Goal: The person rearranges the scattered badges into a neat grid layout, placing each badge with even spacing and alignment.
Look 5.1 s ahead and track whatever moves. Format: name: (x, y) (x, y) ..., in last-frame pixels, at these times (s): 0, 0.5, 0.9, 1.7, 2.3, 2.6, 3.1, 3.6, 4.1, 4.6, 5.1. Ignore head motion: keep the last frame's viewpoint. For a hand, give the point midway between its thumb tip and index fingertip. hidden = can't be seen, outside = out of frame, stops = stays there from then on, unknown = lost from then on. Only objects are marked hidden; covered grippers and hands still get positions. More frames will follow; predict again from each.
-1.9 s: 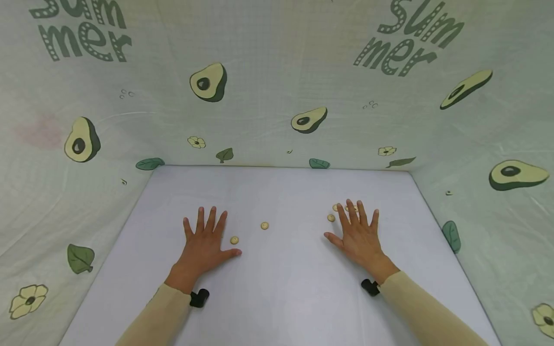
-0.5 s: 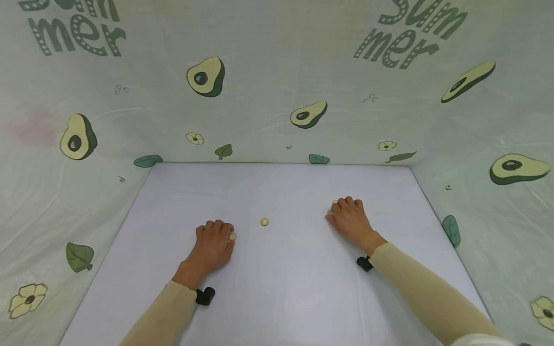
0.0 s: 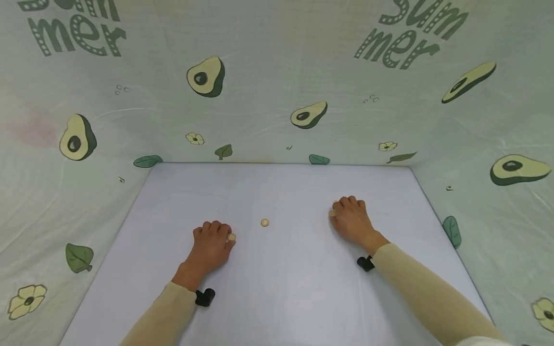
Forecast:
small round cream badge: (332, 213) (331, 214) (331, 215) (328, 204) (320, 191) stops
right hand: (336, 214) (336, 215) (336, 215) (332, 206) (325, 192) (325, 192) (325, 193) (328, 189) (342, 198) (340, 205) (338, 206)

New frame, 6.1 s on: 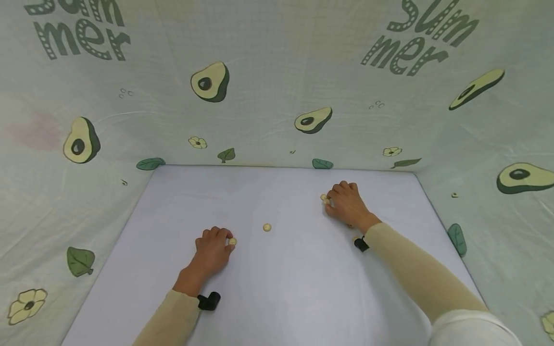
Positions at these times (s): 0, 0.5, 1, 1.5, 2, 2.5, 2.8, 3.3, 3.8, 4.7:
small round cream badge: (327, 201) (309, 196) (301, 196) stops
right hand: (331, 202) (314, 197) (304, 196) (305, 197) (307, 195) (315, 194) (332, 196) (358, 213) (363, 234) (361, 240)

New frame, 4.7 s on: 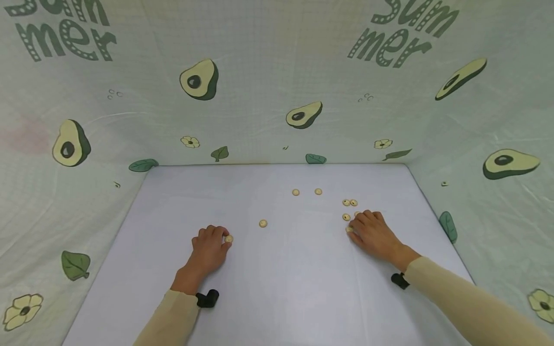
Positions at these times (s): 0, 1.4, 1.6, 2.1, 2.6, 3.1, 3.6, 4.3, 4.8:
small round cream badge: (350, 230) (330, 215) (324, 212) (305, 199) (286, 191) (270, 191) stops
right hand: (355, 232) (335, 217) (327, 213) (310, 200) (289, 191) (273, 192) (275, 193) (274, 194) (287, 192)

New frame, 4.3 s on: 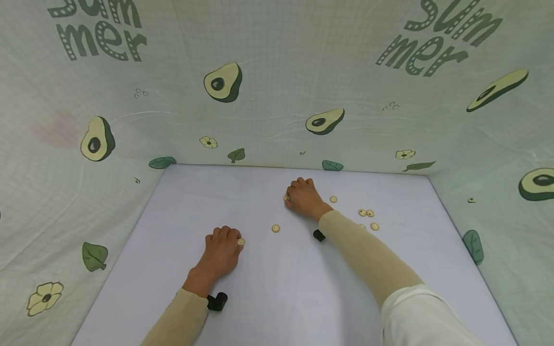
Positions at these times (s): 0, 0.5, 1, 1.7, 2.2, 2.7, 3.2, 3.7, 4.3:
cream badge with dark mark: (362, 227) (362, 227) (362, 227) (362, 227) (363, 227) (362, 229) (362, 228) (353, 219) (342, 217)
right hand: (289, 199) (303, 198) (341, 201) (373, 221) (367, 229) (366, 231) (366, 231) (359, 222) (346, 219)

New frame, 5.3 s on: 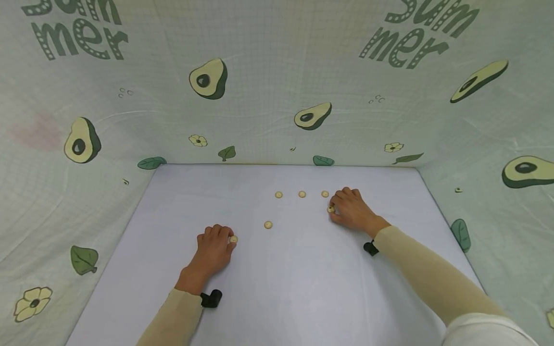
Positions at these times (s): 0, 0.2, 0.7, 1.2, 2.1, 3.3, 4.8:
cream badge with dark mark: (353, 206) (353, 206) (353, 206) (353, 206) (353, 205) (351, 205) (307, 210)
right hand: (335, 212) (335, 212) (335, 211) (354, 204) (357, 207) (356, 207) (312, 211)

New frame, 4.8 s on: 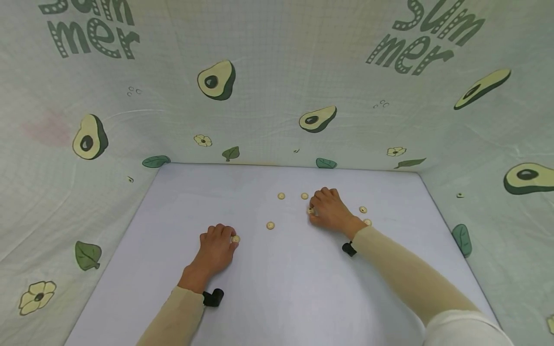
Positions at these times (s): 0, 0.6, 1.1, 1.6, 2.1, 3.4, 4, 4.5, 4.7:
right hand: (315, 212) (313, 214) (312, 214) (311, 213) (321, 209) (378, 204) (369, 210) stops

